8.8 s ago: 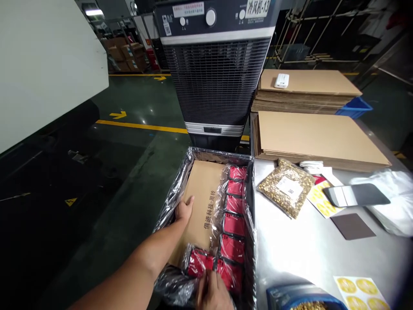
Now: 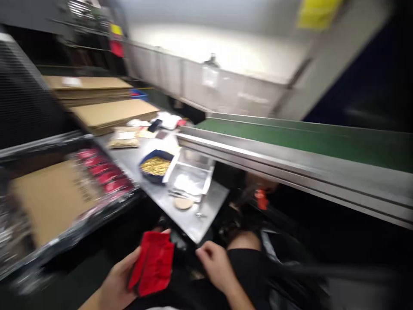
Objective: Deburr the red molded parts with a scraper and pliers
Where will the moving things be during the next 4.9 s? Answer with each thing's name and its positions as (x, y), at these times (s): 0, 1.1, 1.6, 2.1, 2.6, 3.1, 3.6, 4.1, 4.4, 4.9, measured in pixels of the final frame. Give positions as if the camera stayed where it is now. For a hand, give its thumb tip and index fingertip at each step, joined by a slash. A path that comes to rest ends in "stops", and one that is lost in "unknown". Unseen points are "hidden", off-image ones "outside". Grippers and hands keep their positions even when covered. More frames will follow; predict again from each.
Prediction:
red and black molded housing: (154, 262) (109, 295) outside outside (99, 295) (114, 297) (118, 288) (110, 289) (104, 295) (102, 291)
beige half-round scraper: (183, 203) (148, 227) (160, 231) (171, 233) (132, 276) outside (123, 275) (167, 215) (159, 219) (163, 209)
left hand: (159, 251)/(179, 250) (103, 289)/(128, 259) outside outside (67, 269)/(115, 249) (98, 260)/(134, 249) (105, 253)/(137, 248) (78, 260)/(133, 243) (64, 272)/(129, 248) outside/(129, 250)

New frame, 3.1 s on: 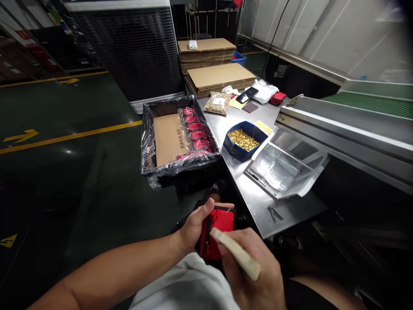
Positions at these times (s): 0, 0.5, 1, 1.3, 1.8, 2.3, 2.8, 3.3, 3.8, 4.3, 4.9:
red and black molded housing: (216, 232) (217, 227) (215, 224) (214, 227) (222, 227) (229, 231) (233, 253) (232, 260) (228, 252) (233, 251) (226, 236)
beige half-round scraper: (236, 253) (243, 230) (263, 195) (242, 190) (248, 183) (251, 184) stops
left hand: (212, 197)/(230, 206) (214, 194)/(229, 205) (200, 188)/(230, 200) (195, 190)/(229, 202) (210, 264)/(236, 206) (230, 293)/(246, 211) (239, 308)/(258, 227) outside/(259, 234) outside/(241, 219) (226, 215)/(230, 218) (210, 192)/(239, 206)
right hand: (228, 243)/(225, 233) (229, 237)/(224, 227) (257, 191)/(267, 188) (250, 192)/(250, 179) (248, 188)/(259, 182) (235, 239)/(244, 212) (262, 244)/(259, 221) (256, 242)/(269, 207) (227, 274)/(249, 220) (230, 265)/(244, 223) (264, 224)/(258, 220)

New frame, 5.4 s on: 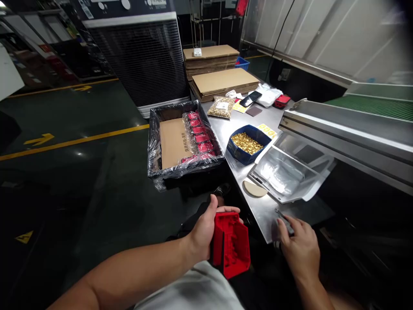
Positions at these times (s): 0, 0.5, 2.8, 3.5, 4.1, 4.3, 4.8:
red and black molded housing: (230, 244) (226, 242) (240, 257) (259, 264) (263, 248) (267, 258) (289, 265)
small metal clipper pliers: (284, 222) (229, 229) (251, 269) (277, 233) (280, 233) (292, 237) (346, 259)
left hand: (212, 193)/(239, 209) (213, 194)/(239, 212) (225, 203)/(249, 226) (275, 281)/(265, 243) (271, 285)/(253, 242) (270, 292)/(263, 262) (285, 290)/(266, 263)
right hand: (280, 220)/(285, 215) (229, 243)/(227, 241) (252, 271)/(253, 259) (284, 233)/(275, 245) (283, 233)/(271, 234) unknown

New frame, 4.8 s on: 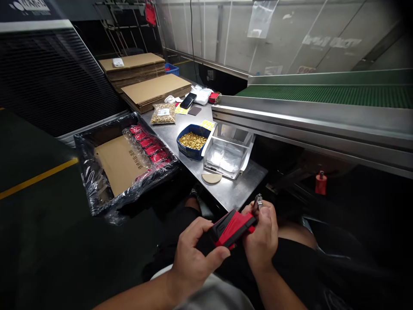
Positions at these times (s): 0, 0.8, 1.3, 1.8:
red and black molded housing: (232, 229) (221, 229) (207, 219) (200, 222)
small metal clipper pliers: (258, 204) (259, 218) (239, 200) (230, 192)
left hand: (229, 251)/(219, 238) (233, 265)/(216, 200) (223, 250)/(205, 193) (208, 252)/(202, 199)
right hand: (265, 209)/(251, 208) (263, 221)/(255, 210) unknown

